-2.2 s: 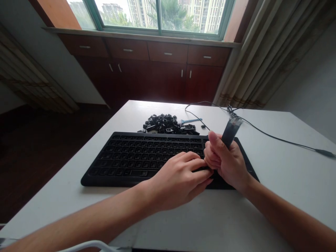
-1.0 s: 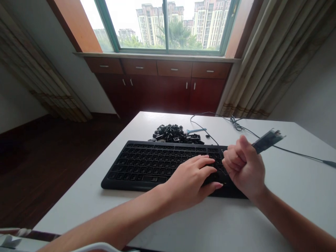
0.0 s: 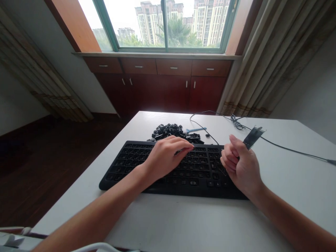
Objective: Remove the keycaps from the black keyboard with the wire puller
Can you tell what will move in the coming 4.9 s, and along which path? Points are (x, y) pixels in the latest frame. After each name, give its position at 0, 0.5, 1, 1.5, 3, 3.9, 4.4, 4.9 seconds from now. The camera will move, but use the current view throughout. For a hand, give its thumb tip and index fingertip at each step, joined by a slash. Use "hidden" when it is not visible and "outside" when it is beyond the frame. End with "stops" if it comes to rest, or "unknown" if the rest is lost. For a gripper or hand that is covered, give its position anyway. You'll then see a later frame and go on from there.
wire keycap puller with dark handle: (246, 145) (245, 144) (244, 145) (238, 148) (237, 161) (240, 161) (238, 161) (235, 161)
black keycap: (190, 149) (169, 134) hidden hidden hidden hidden hidden hidden
left hand: (191, 149)/(194, 149) (168, 132)/(167, 133) (206, 171)/(207, 165) (215, 190)/(210, 183) (221, 196)/(222, 170) (219, 193)/(222, 172) stops
right hand: (230, 135)/(238, 156) (229, 135)/(238, 157) (226, 137)/(237, 160) (220, 142)/(231, 166) (221, 151)/(225, 178) (223, 151)/(226, 179) (223, 150)/(227, 178) (221, 150)/(226, 177)

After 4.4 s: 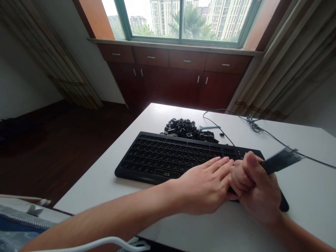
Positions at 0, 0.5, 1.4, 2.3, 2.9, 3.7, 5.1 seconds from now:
wire keycap puller with dark handle: (268, 167) (265, 166) (264, 150) (265, 150) (258, 150) (273, 155) (268, 160)
black keycap: hidden hidden (233, 188) (179, 128) hidden hidden hidden
left hand: (237, 197)/(236, 173) (237, 196)/(237, 174) (236, 192)/(234, 190) (179, 130)/(178, 128) (222, 171)/(222, 165) (236, 193)/(241, 188) (240, 194)/(247, 173)
right hand: (250, 153)/(252, 183) (248, 152)/(251, 182) (250, 138)/(256, 164) (247, 140)/(255, 162) (248, 138)/(244, 156) (265, 136)/(259, 157) (252, 153)/(258, 177)

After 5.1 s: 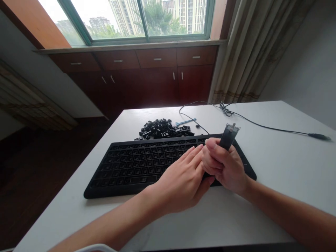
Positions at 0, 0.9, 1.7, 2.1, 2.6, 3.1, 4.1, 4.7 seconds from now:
wire keycap puller with dark handle: (225, 143) (235, 147) (235, 133) (233, 137) (230, 138) (235, 145) (228, 159) (242, 132)
left hand: (214, 180)/(218, 158) (222, 181)/(225, 159) (221, 184)/(215, 170) (218, 178)/(212, 175) (216, 177)/(212, 176) (221, 189)/(217, 171) (216, 183)/(218, 158) (211, 166)/(213, 159)
right hand: (209, 140)/(221, 161) (219, 140)/(223, 164) (221, 125)/(235, 148) (216, 130)/(230, 152) (214, 131)/(227, 150) (216, 136)/(226, 159) (207, 153)/(219, 180) (227, 123)/(239, 146)

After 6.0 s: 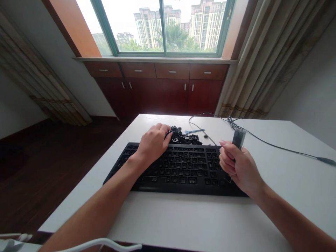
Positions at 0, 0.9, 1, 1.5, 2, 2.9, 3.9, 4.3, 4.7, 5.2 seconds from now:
wire keycap puller with dark handle: (236, 146) (235, 148) (239, 152) (228, 156) (241, 160) (256, 144) (238, 155) (241, 157) (244, 158) (252, 165)
left hand: (172, 134)/(171, 132) (222, 190)/(221, 185) (223, 194)/(224, 187) (233, 213)/(236, 194) (233, 205)/(235, 190) (242, 205)/(229, 165) (234, 203)/(230, 154) (246, 221)/(228, 150) (269, 227)/(234, 153) (265, 236)/(238, 158)
right hand: (218, 142)/(234, 161) (219, 143)/(231, 164) (223, 144)/(233, 166) (212, 150)/(226, 172) (222, 150)/(233, 175) (235, 135)/(249, 158) (221, 148)/(232, 171) (223, 149)/(233, 173) (225, 150)/(236, 175) (229, 154)/(240, 181)

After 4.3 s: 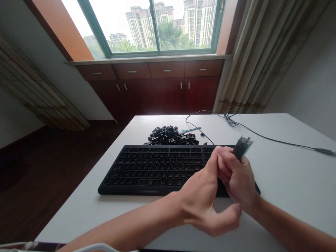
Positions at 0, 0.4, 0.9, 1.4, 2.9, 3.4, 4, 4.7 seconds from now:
wire keycap puller with dark handle: (237, 154) (240, 156) (249, 162) (250, 164) (250, 134) (250, 136) (249, 137) (243, 138)
black keycap: hidden hidden hidden hidden (233, 217) (220, 166) (175, 130) hidden
left hand: (244, 219)/(224, 148) (268, 224)/(230, 151) (265, 233)/(234, 156) (266, 227)/(235, 157) (250, 237)/(233, 226) (223, 169)/(230, 166) (176, 130)/(177, 129) (214, 183)/(205, 169)
right hand: (219, 147)/(230, 172) (221, 148)/(233, 173) (224, 153)/(237, 179) (226, 153)/(237, 180) (236, 126)/(247, 142) (239, 127)/(246, 139) (240, 127)/(245, 139) (238, 129)/(243, 136)

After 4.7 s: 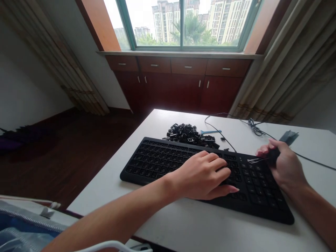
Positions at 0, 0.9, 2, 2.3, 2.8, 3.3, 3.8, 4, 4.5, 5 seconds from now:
wire keycap puller with dark handle: (274, 151) (278, 155) (267, 139) (270, 140) (261, 146) (272, 148) (275, 153) (272, 150) (286, 151) (292, 154)
left hand: (241, 195)/(227, 176) (239, 211)/(243, 198) (248, 216)/(251, 213) (259, 249)/(254, 248) (256, 244)/(246, 243) (256, 244)/(247, 241) (256, 243)/(246, 240) (256, 243)/(245, 240) (254, 242)/(244, 238) (254, 241)/(243, 237)
right hand: (268, 140)/(274, 149) (273, 141)/(280, 152) (266, 133)/(264, 136) (265, 138)/(257, 133) (255, 150)/(259, 139) (267, 142)/(265, 135) (267, 141)/(269, 141) (269, 139)/(266, 136) (280, 137)/(283, 154) (280, 139)/(288, 159)

